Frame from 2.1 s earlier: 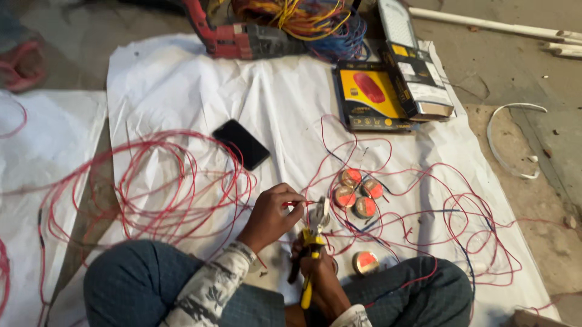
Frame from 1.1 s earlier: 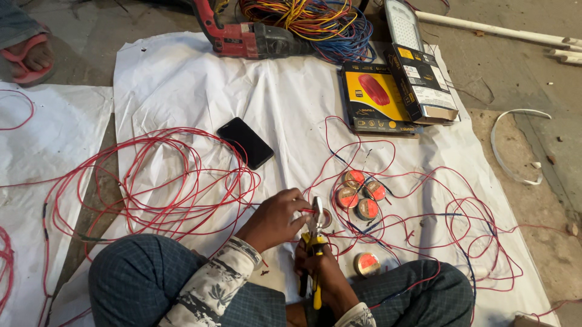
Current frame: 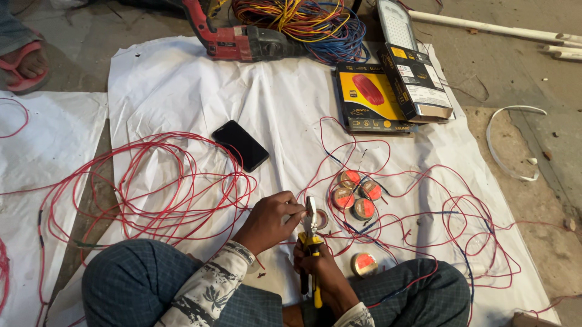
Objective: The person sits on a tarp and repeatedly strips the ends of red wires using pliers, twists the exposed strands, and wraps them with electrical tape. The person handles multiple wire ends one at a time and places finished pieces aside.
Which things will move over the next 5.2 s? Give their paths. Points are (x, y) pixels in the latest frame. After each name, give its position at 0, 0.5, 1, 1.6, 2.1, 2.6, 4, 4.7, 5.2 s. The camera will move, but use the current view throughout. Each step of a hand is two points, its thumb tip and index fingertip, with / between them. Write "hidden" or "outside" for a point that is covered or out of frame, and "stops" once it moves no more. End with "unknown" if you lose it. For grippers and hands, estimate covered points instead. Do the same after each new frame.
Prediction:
yellow and black pliers: (310, 239) (317, 231) (317, 231) (325, 232) (316, 243) (314, 246) (312, 247) (313, 248) (326, 243)
left hand: (304, 215)/(305, 213) (310, 286)/(303, 238) (288, 258)/(284, 243) (304, 285)/(298, 251) (303, 218)/(306, 214) (308, 221)/(306, 221) (306, 221)/(303, 222) (303, 220)/(305, 226) (300, 220)/(312, 206)
right hand: (301, 265)/(299, 251) (303, 251)/(305, 234) (301, 222)/(305, 229) (313, 228)/(315, 233) (301, 258)/(299, 247) (298, 262)/(298, 250) (302, 266)/(298, 246) (306, 257)/(305, 248) (316, 264)/(312, 245)

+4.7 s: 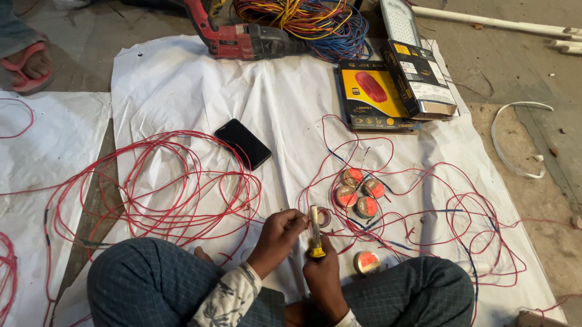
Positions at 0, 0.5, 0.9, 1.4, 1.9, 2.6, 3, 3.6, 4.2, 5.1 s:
yellow and black pliers: (316, 247) (329, 243) (322, 244) (320, 245) (319, 246) (331, 239) (326, 244) (320, 243) (317, 249) (337, 238)
left hand: (305, 219)/(306, 226) (301, 220)/(313, 206) (306, 221)/(306, 208) (308, 222)/(311, 219) (310, 223)/(309, 219) (297, 234)/(304, 236) (329, 273)/(339, 269) (343, 295)/(351, 262) (305, 231)/(300, 230) (315, 219)/(305, 201)
right hand: (308, 257)/(307, 248) (318, 264)/(314, 245) (315, 273)/(307, 247) (311, 271)/(305, 252) (309, 273)/(304, 253) (335, 250)/(335, 223) (318, 266)/(327, 239) (315, 263)/(309, 238) (310, 273)/(306, 242) (316, 239)/(316, 236)

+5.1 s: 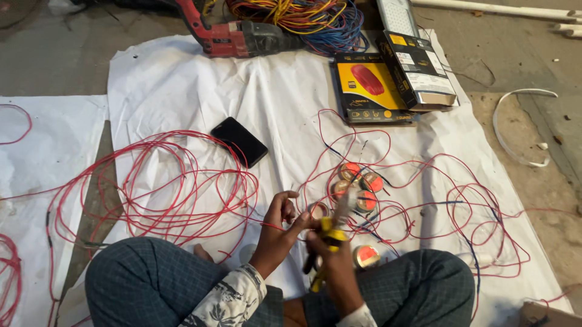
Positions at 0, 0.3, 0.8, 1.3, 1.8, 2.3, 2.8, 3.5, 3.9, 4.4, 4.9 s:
yellow and black pliers: (333, 234) (320, 237) (383, 213) (352, 243) (328, 244) (329, 238) (314, 243) stops
loosely coiled red wire: (175, 188) (173, 189) (171, 188) (173, 188) (157, 180) (26, 171) (140, 163) stops
left hand: (308, 216)/(299, 199) (310, 215)/(290, 180) (287, 220)/(292, 213) (286, 205)/(291, 198) (218, 155)/(220, 153) (257, 198)/(262, 195) (287, 208)/(288, 199) (298, 223)/(299, 214) (296, 223)/(298, 213) (296, 221)/(297, 213) (286, 222)/(292, 219)
right hand: (311, 236)/(312, 233) (300, 246)/(303, 244) (363, 209)/(369, 213) (334, 251)/(339, 235) (314, 268)/(315, 242) (316, 262)/(315, 235) (307, 270)/(299, 248) (304, 271)/(296, 246) (307, 273)/(295, 247) (302, 271)/(296, 253) (313, 253)/(315, 232)

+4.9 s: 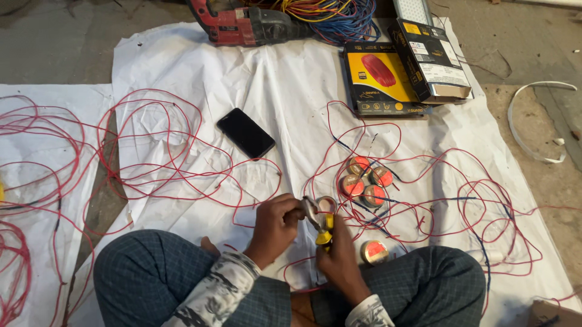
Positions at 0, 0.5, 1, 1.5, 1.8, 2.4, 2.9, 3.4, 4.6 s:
yellow and black pliers: (324, 234) (335, 228) (323, 238) (316, 242) (322, 239) (325, 235) (450, 222) (418, 194) (412, 202)
loosely coiled red wire: (155, 150) (159, 156) (158, 152) (166, 171) (170, 162) (172, 162) (168, 164) (176, 167) (159, 165)
left hand: (298, 212)/(305, 210) (317, 311)/(329, 323) (289, 207)/(292, 184) (309, 240)/(295, 208) (309, 230)/(293, 230) (320, 217)/(298, 233) (280, 191)/(271, 197) (285, 191)/(293, 182) (310, 205)/(316, 199)
right hand: (324, 244)/(327, 223) (322, 246)/(323, 226) (309, 258)/(306, 247) (316, 267)/(316, 230) (320, 262)/(315, 227) (312, 268)/(308, 251) (429, 226)/(444, 215) (400, 206)/(429, 201) (351, 221)/(349, 217)

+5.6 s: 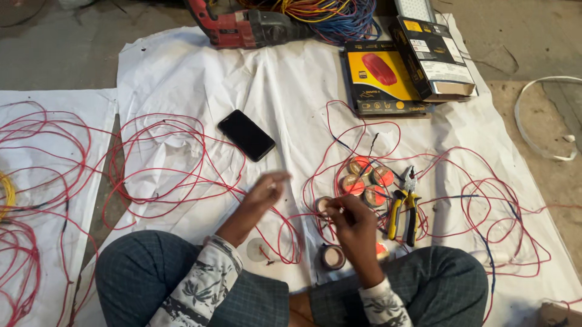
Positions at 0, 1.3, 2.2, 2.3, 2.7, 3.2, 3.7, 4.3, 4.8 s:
loosely coiled red wire: (168, 165) (161, 169) (162, 164) (163, 166) (161, 165) (161, 164) (162, 168) (170, 147) (171, 158)
tangled red wire with taped joints: (444, 199) (442, 198) (450, 197) (450, 197) (444, 197) (450, 194) (461, 198) (476, 202) (477, 202)
left hand: (283, 191)/(294, 180) (306, 213)/(313, 203) (315, 219)/(318, 219) (313, 219)/(317, 220) (311, 217)/(313, 222) (321, 225)/(321, 224) (317, 227)/(313, 228) (323, 226)/(317, 226) (320, 231)/(314, 227)
right hand: (328, 209)/(331, 208) (322, 241)/(316, 222) (318, 216)/(321, 204) (321, 213)/(319, 210) (326, 220)/(322, 224) (331, 223)/(329, 232) (323, 230)/(330, 217) (328, 234)/(326, 237) (329, 236)/(327, 229)

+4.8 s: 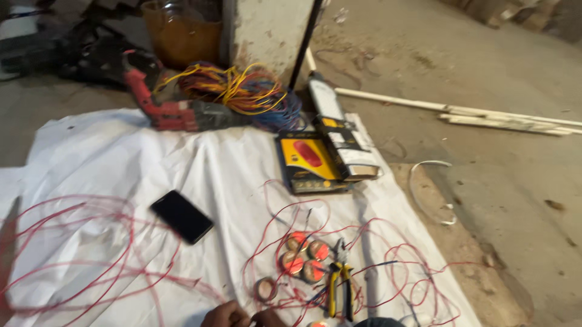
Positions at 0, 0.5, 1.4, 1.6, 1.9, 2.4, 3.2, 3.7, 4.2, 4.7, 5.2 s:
loosely coiled red wire: (77, 254) (83, 251) (68, 260) (71, 258) (73, 261) (74, 255) (77, 257) (74, 256) (73, 260) stops
tangled red wire with taped joints: (377, 266) (379, 267) (353, 262) stops
left hand: (251, 317)/(246, 314) (261, 307)/(253, 306) (249, 308)/(247, 312) (250, 313)/(247, 315) (250, 312)/(246, 314) (252, 313)/(249, 315) (252, 316)/(247, 316) (249, 314)/(247, 315) (254, 319)/(249, 320) (249, 320)/(245, 322) (256, 324)/(252, 326)
right hand: (261, 322)/(259, 314) (284, 298)/(282, 285) (257, 324)/(255, 316) (257, 320)/(255, 326) outside/(256, 320) (263, 319)/(260, 309) (264, 319)/(264, 318) outside/(255, 317) (258, 326)/outside outside/(255, 323) outside

